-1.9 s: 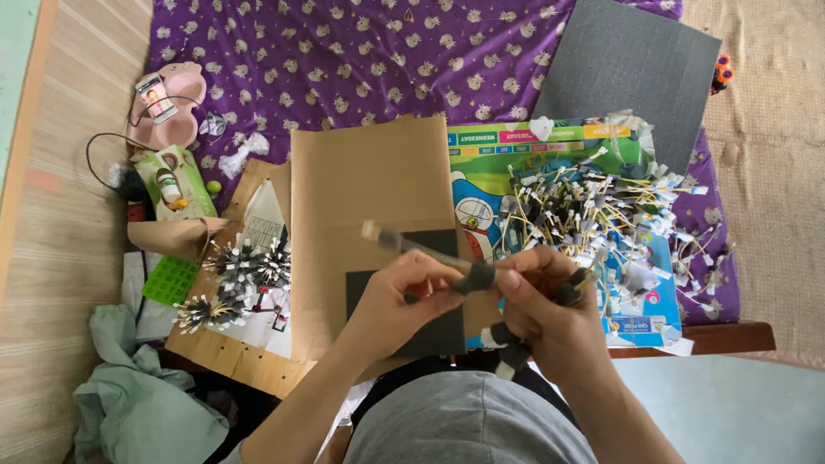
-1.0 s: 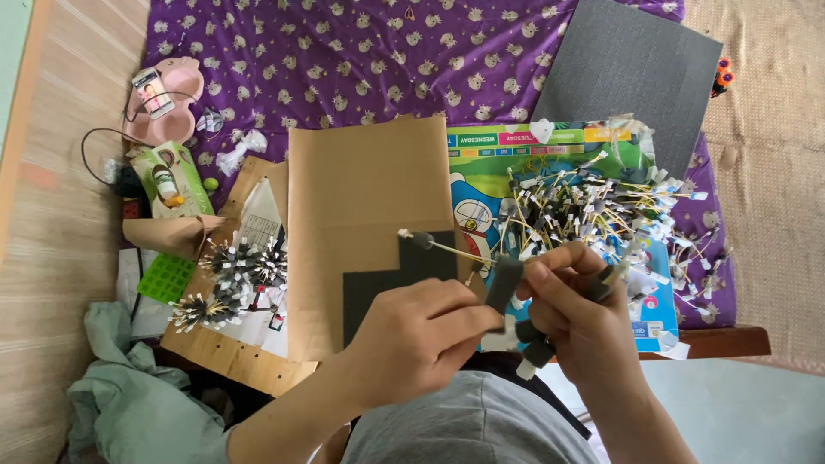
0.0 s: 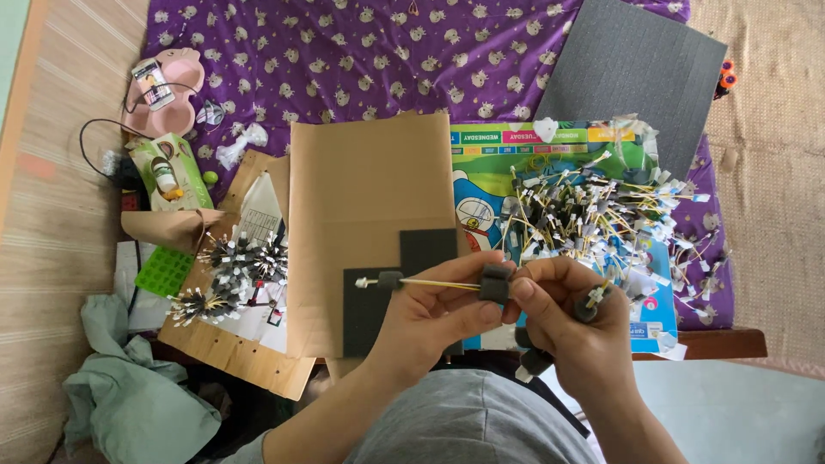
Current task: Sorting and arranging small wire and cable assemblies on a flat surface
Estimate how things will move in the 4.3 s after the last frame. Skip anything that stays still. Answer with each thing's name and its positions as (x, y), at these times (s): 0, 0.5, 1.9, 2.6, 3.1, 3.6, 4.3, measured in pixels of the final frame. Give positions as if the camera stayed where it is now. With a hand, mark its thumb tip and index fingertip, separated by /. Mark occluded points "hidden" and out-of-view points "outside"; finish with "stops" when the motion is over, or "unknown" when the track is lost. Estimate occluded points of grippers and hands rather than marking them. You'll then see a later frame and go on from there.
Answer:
bunch of foam-wrapped wires: (562, 333) (554, 323) (451, 336) (611, 276) (707, 193) (633, 257) (565, 287)
tangled pile of yellow wires: (596, 224) (596, 224) (596, 224) (577, 232) (569, 221) (565, 226) (588, 219)
yellow wire with white connectors: (441, 284) (423, 283) hidden hidden hidden hidden hidden
dark foam strip: hidden hidden (268, 233) (403, 264) (459, 277) (484, 286) (508, 246)
left hand: (494, 317)/(501, 260) (486, 297)/(486, 289) (200, 216)/(234, 219) (409, 273)/(417, 261) (465, 289)/(475, 281) (486, 299)/(500, 281) (514, 252)/(513, 251)
right hand: (522, 284)/(518, 289) (519, 272)/(511, 291) (450, 337)/(436, 313) (583, 248)/(582, 251) (644, 163)/(648, 161) (594, 245)/(590, 245) (536, 250)/(531, 246)

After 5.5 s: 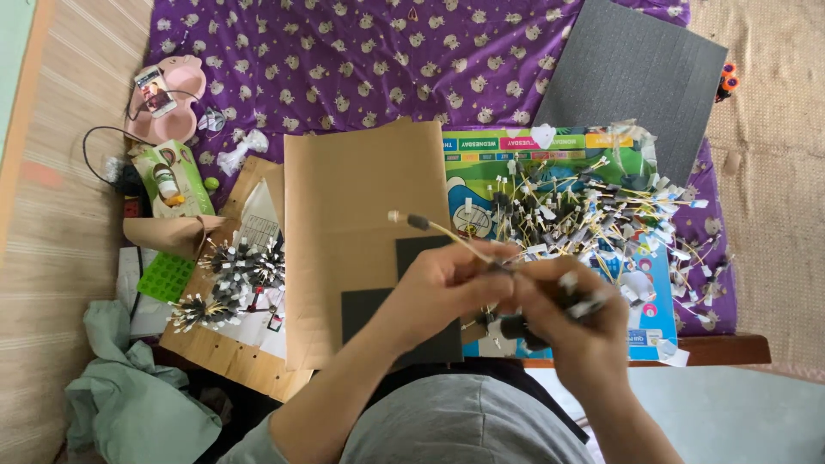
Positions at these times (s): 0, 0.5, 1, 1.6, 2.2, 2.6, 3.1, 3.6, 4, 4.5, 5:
bunch of foam-wrapped wires: (552, 313) (559, 342) (566, 328) (560, 332) (556, 334) (556, 339) (543, 325) (519, 325) (504, 317) (442, 348) (492, 303)
yellow wire with white connectors: (462, 242) (459, 324) (506, 299) (470, 247) (444, 274) (435, 308) (499, 294) hidden hidden hidden hidden
dark foam strip: (498, 272) (476, 292) (504, 294) (512, 279) (498, 283) (499, 298) hidden hidden hidden hidden hidden
dark foam strip: hidden hidden hidden hidden hidden hidden hidden hidden hidden (383, 298) (253, 262)
left hand: (506, 284)/(518, 256) (448, 271)/(489, 249) (508, 302)/(516, 284) (494, 295)/(510, 280) (492, 319)/(510, 265) (500, 322)/(513, 278) (502, 319)/(473, 343) (500, 349)/(472, 372) (438, 307)/(445, 307) (407, 305)/(391, 295) (242, 259)/(231, 236)
right hand: (518, 289)/(515, 279) (519, 331)/(519, 315) (522, 298)/(528, 302) (545, 293)/(544, 288) (523, 298)/(524, 298) (527, 289)/(523, 305) (546, 274)/(507, 261) (492, 286)/(491, 292) (464, 286)/(474, 321) (443, 355)/(431, 322) (487, 301)/(479, 287)

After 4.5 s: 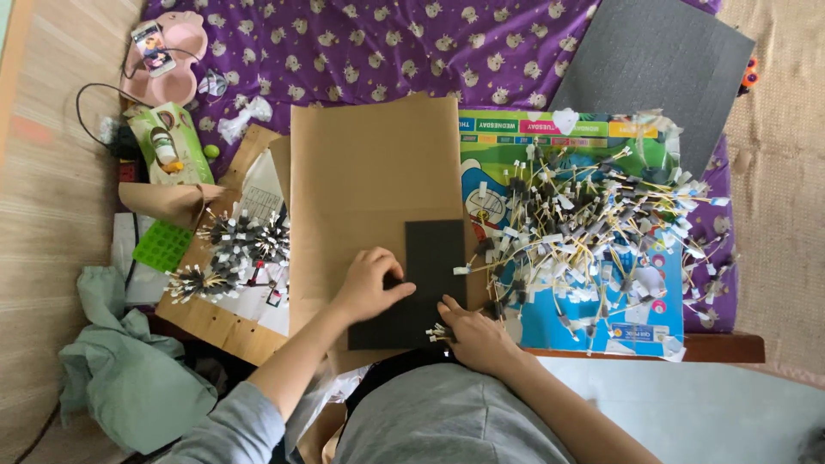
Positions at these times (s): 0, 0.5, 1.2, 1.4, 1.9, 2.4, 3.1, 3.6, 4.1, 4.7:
bunch of foam-wrapped wires: (449, 334) (502, 291) (560, 304) (567, 315) (567, 314) (573, 322) (576, 345) (581, 320) (582, 328) (572, 329)
yellow wire with white connectors: hidden hidden (496, 215) (492, 215) (489, 216) (477, 230) (457, 323) (524, 281) (491, 231) (464, 264)
dark foam strip: (389, 280) (259, 235) (505, 283) (520, 268) (523, 265) (505, 270) (507, 300) (534, 294) (536, 262) (520, 281)
left hand: (413, 288)/(397, 277) (248, 232)/(237, 207) (510, 291)/(509, 281) (529, 278)/(519, 266) (543, 273)/(531, 269) (530, 282)/(524, 252) (493, 271)/(513, 259) (528, 330)/(537, 322) (523, 299)/(525, 281) (514, 313)/(520, 251)
right hand: (449, 340)/(438, 306) (497, 288)/(489, 274) (549, 256)/(531, 258) (552, 260)/(530, 257) (546, 262)/(531, 259) (553, 271)/(534, 262) (528, 314)/(538, 332) (548, 274)/(544, 289) (570, 275)/(558, 287) (551, 275)/(546, 285)

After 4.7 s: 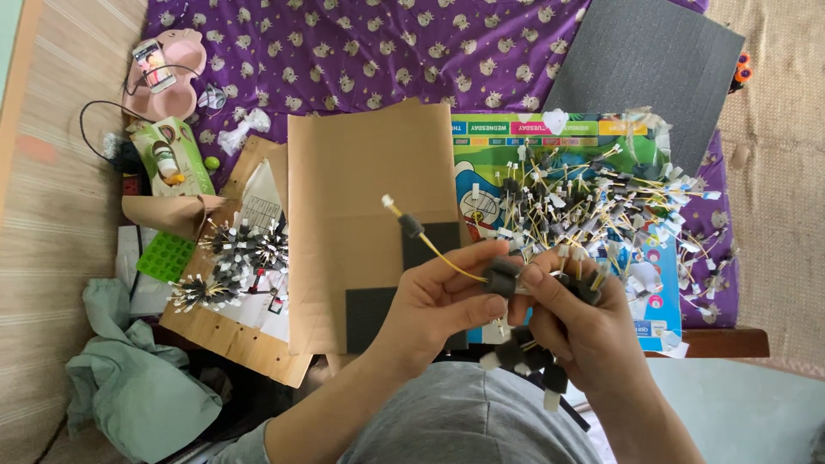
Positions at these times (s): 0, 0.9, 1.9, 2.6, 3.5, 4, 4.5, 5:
bunch of foam-wrapped wires: (554, 322) (531, 314) (443, 341) (499, 258) (562, 301) stops
dark foam strip: hidden hidden (353, 291) (341, 282) (484, 282) (485, 284) (482, 292) (479, 290)
left hand: (497, 308)/(503, 248) (522, 375)/(487, 365) (352, 270)/(363, 267) (355, 280)/(360, 254) (506, 256)/(500, 259) (506, 259)/(500, 262) (502, 256)/(495, 267) (499, 253)/(496, 261)
right hand: (533, 270)/(529, 280) (508, 302)/(485, 240) (448, 349)/(429, 317) (502, 265)/(478, 232) (533, 258)/(529, 251) (522, 260)/(525, 255) (521, 270)/(526, 267) (528, 262)/(529, 259)

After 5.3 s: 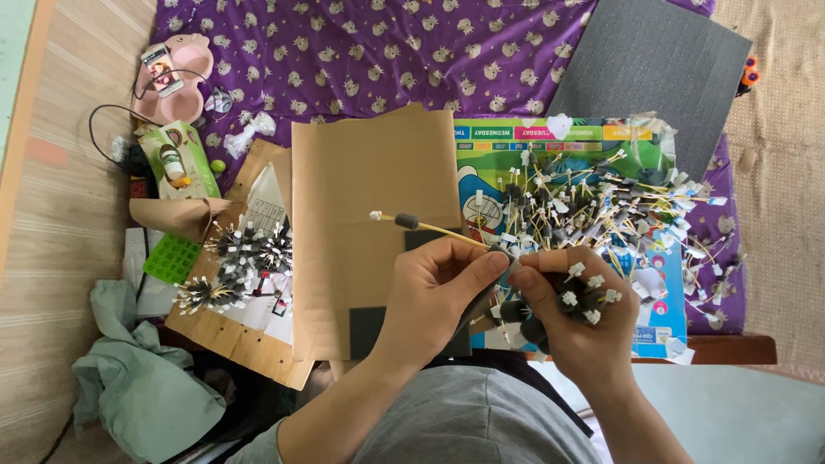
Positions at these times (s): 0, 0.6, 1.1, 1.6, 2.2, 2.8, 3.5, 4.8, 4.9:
bunch of foam-wrapped wires: (562, 307) (573, 309) (562, 335) (568, 323) (575, 321) (568, 331) (545, 324) (516, 325) (516, 328)
yellow wire with white connectors: (449, 233) (452, 222) (441, 347) (508, 309) (452, 247) (439, 275) (519, 337) hidden hidden
dark foam strip: (482, 296) (495, 272) (488, 294) (509, 298) (513, 268) (502, 278) hidden hidden hidden
left hand: (503, 259)/(498, 266) (502, 310)/(504, 298) (470, 278)/(503, 256) (506, 315)/(512, 295) (504, 308)/(520, 273) (497, 311)/(505, 251) (510, 331)/(499, 356) (502, 304)/(502, 314) (495, 310)/(510, 306)
right hand: (522, 272)/(528, 266) (539, 265)/(536, 270) (524, 317)/(521, 310) (529, 286)/(534, 296) (547, 284)/(543, 275) (535, 281)/(523, 281) (592, 248)/(515, 242) (501, 291)/(490, 237) (493, 294)/(482, 241)

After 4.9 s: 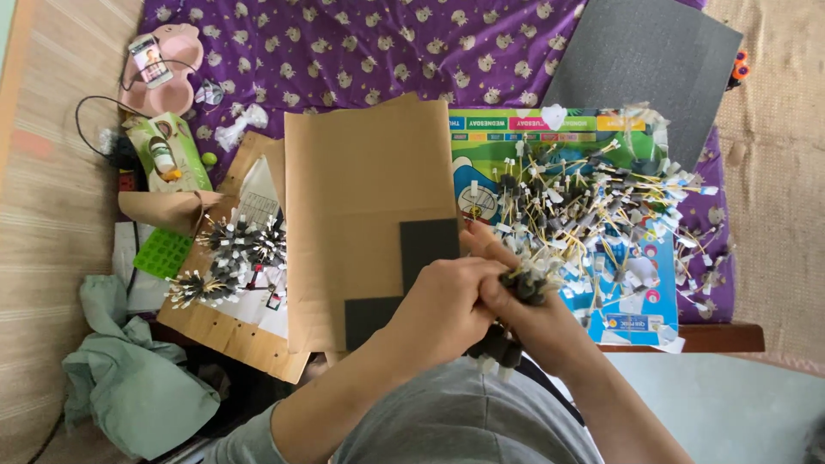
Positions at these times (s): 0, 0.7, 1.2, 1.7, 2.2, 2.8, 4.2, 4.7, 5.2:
bunch of foam-wrapped wires: (513, 314) (443, 332) (454, 325) (593, 297) (572, 316) (575, 318) (574, 342) (594, 323) (592, 331)
yellow wire with white connectors: hidden hidden hidden hidden (520, 264) (505, 218) (452, 312) (548, 280) (469, 240)
dark foam strip: hidden (376, 307) (275, 242) (389, 266) (495, 290) (519, 270) (507, 281) (540, 270) (532, 265)
left hand: (493, 297)/(508, 293) (399, 318)/(399, 301) (243, 238)/(254, 225) (392, 269)/(396, 253) (506, 295)/(509, 292) (521, 277)/(517, 284) (498, 246)/(508, 202) (532, 323)/(548, 310) (518, 306)/(531, 250)
right hand: (490, 281)/(479, 229) (461, 335)/(432, 316) (481, 331)/(456, 314) (580, 302)/(584, 286) (557, 260)/(540, 257) (536, 283)/(547, 279) (527, 318)/(534, 317) (572, 269)/(574, 275) (553, 300)/(567, 286)

